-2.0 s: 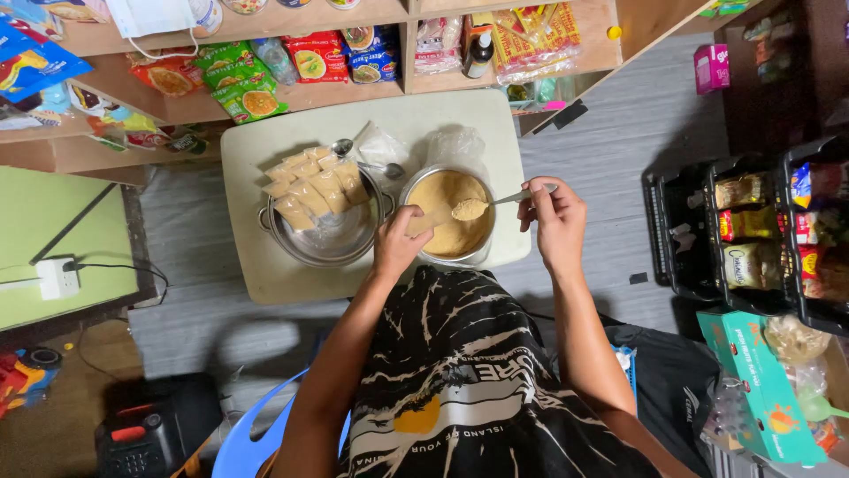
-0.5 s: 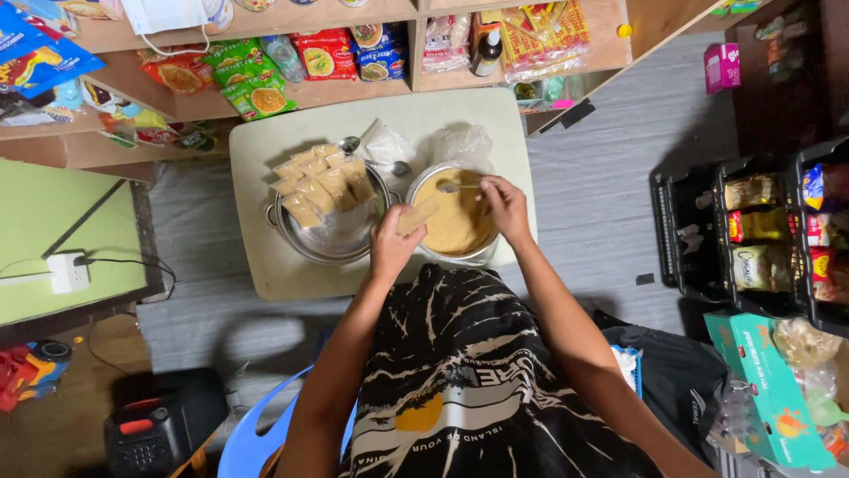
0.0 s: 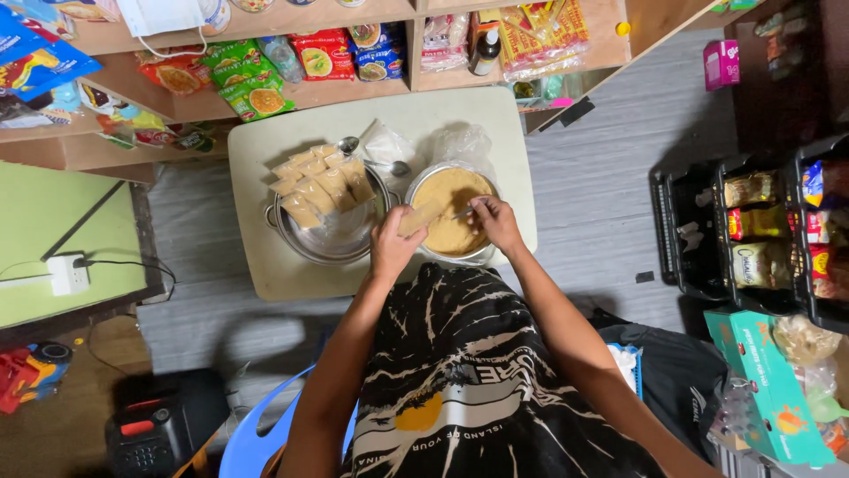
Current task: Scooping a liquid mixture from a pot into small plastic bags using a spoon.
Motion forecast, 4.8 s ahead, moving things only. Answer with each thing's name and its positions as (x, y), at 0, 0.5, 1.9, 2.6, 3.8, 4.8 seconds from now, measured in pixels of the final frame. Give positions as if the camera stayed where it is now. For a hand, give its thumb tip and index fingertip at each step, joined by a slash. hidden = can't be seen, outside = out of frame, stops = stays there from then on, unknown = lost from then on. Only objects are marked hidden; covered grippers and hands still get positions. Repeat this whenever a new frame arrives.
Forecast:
metal spoon: (459, 214) (497, 202) (487, 180) (480, 190) (488, 201) (468, 205)
right hand: (475, 201)/(469, 205) (527, 184)/(518, 190) (523, 179)/(515, 175) (488, 185)/(488, 182) (518, 185)/(509, 189) (505, 201)/(499, 199)

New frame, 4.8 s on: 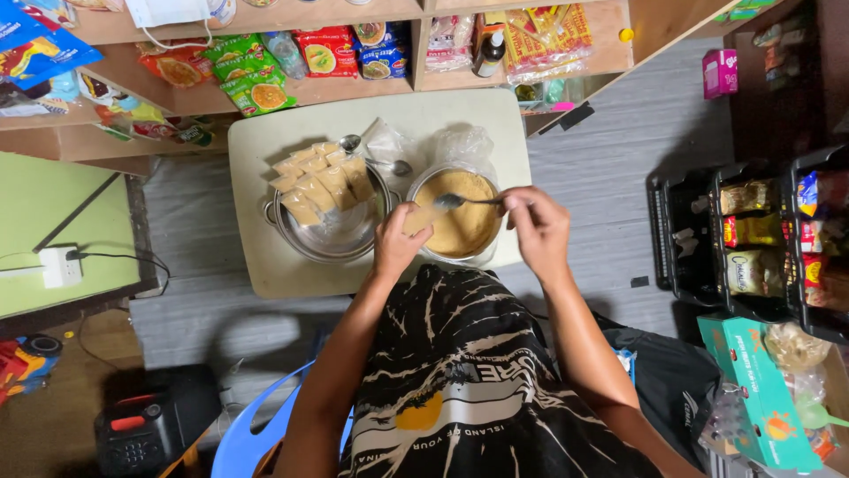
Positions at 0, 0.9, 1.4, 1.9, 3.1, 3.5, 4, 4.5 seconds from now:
metal spoon: (472, 202) (478, 209) (492, 199) (445, 228) (510, 223) (510, 223) hidden hidden
small clear plastic bag: (419, 219) (425, 220) (427, 221) (423, 227) (441, 209) (452, 200) (447, 213) (439, 201)
left hand: (427, 222)/(414, 206) (428, 225)/(415, 210) (433, 226)/(421, 210) (435, 229)/(419, 208) (458, 204)/(454, 192) (451, 199)/(478, 187) (442, 213)/(451, 194) (429, 213)/(426, 201)
right hand: (509, 199)/(504, 197) (500, 197)/(492, 199) (529, 179)/(517, 184) (459, 241)/(455, 231) (441, 243)/(435, 219) (442, 244)/(432, 207) (452, 206)/(448, 204) (444, 207)/(440, 203)

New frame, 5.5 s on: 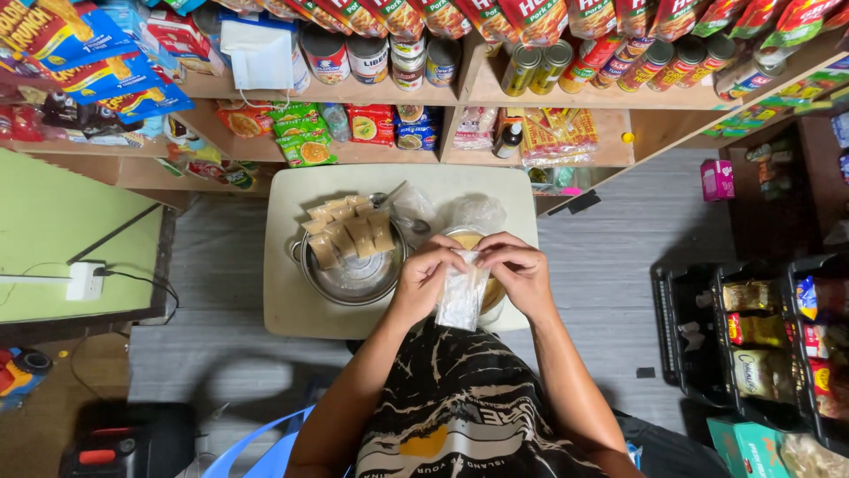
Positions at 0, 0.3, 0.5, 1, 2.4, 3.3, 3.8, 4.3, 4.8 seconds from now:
small clear plastic bag: (462, 281) (462, 275) (464, 264) (452, 254) (443, 284) (401, 252) (383, 233) (393, 226) (393, 226)
left hand: (449, 263)/(462, 270) (471, 284)/(456, 232) (469, 275)/(468, 250) (457, 264)/(449, 242) (429, 297)/(441, 266) (405, 261)/(403, 251) (387, 237)/(392, 223) (394, 206)/(386, 194) (404, 193)/(400, 192)
right hand: (487, 260)/(481, 265) (487, 257)/(482, 260) (488, 254)/(480, 244) (464, 275)/(459, 250) (466, 283)/(459, 272) (471, 270)/(467, 265) (480, 274)/(473, 280) (482, 284)/(481, 297) (491, 279)/(487, 279)

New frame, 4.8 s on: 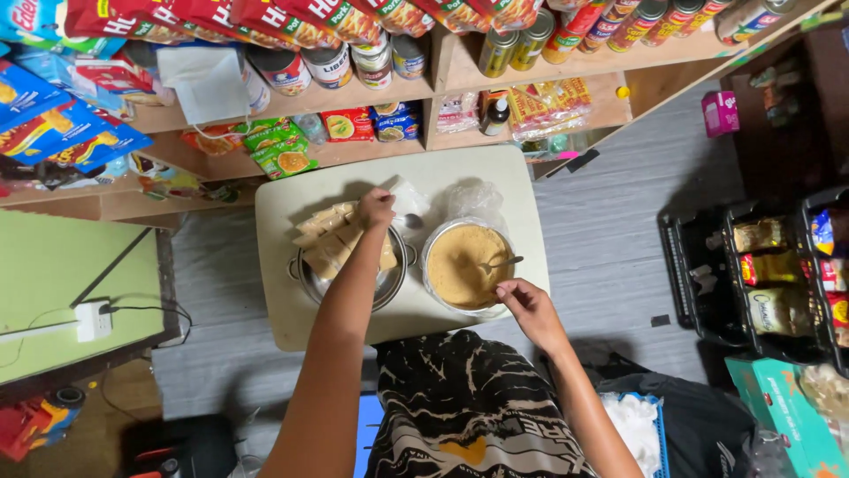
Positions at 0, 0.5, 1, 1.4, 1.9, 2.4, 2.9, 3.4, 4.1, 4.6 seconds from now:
small clear plastic bag: (397, 194) (452, 245) (481, 283) (489, 269) (472, 281) (475, 282) (474, 273) (472, 290) (454, 290) (467, 292)
left hand: (396, 194)/(391, 193) (451, 269)/(451, 252) (433, 311)/(434, 289) (462, 308)/(460, 301) (429, 297)/(431, 299) (479, 314)/(453, 278) (470, 294)/(465, 284) (466, 305)/(459, 286) (430, 318)/(422, 301) (475, 315)/(460, 294)
right hand: (501, 292)/(496, 291) (497, 262)/(474, 262) (496, 260)/(496, 258) (511, 257)/(512, 254) (517, 258)/(519, 267) (498, 258)/(499, 269) (511, 282)/(522, 265) (497, 284)/(500, 282) (497, 282)/(489, 281) (493, 295)/(486, 290)

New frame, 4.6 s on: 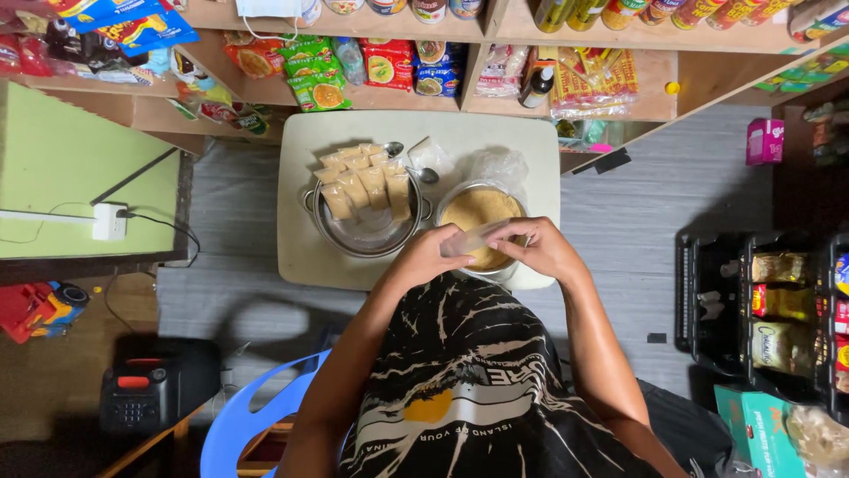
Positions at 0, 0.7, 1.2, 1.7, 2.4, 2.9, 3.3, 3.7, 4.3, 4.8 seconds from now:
metal spoon: hidden hidden (506, 231) (512, 236) (508, 204) (502, 215) (519, 222) (523, 219) (486, 227) (516, 217)
small clear plastic bag: (470, 240) (467, 242) (461, 235) (448, 234) (448, 238) (451, 236) (462, 231) (464, 229) (457, 230) (457, 230)
left hand: (473, 264)/(462, 244) (475, 258)/(463, 239) (458, 251)/(452, 232) (451, 249)/(440, 229) (447, 252)/(440, 231) (449, 246)/(442, 229) (452, 240)/(447, 222) stops
right hand: (495, 245)/(489, 239) (484, 255)/(484, 244) (514, 217)/(509, 211) (521, 235)/(529, 230) (516, 202)/(516, 200) (510, 208)/(505, 215) (552, 210)/(540, 216) (556, 203)/(543, 212) (496, 227)/(493, 221) (557, 211)/(544, 213)

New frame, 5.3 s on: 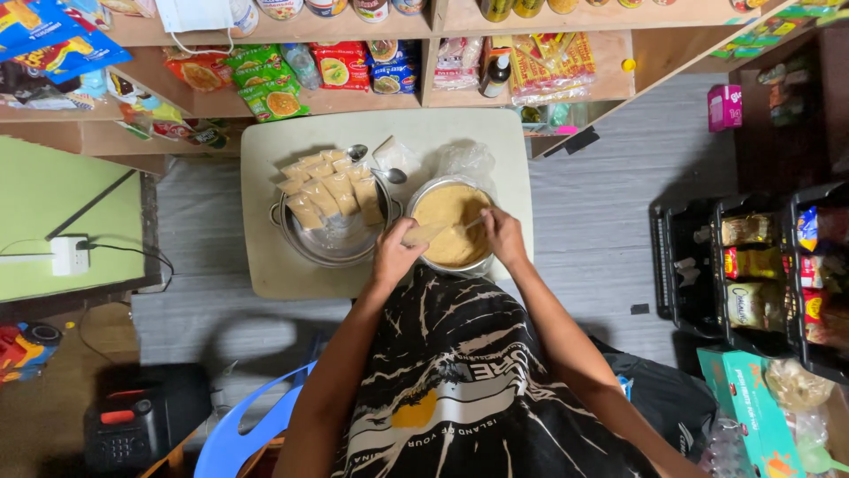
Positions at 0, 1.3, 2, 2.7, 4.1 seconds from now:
metal spoon: (474, 223) (490, 210) (486, 213) (448, 226) (484, 220)
left hand: (424, 241)/(415, 225) (434, 239)/(425, 221) (436, 241)/(428, 221) (439, 237)/(431, 214) (441, 239)/(427, 225)
right hand: (484, 211)/(484, 213) (525, 191)/(511, 201) (517, 190)/(505, 201) (461, 225)/(457, 220) (510, 205)/(499, 213)

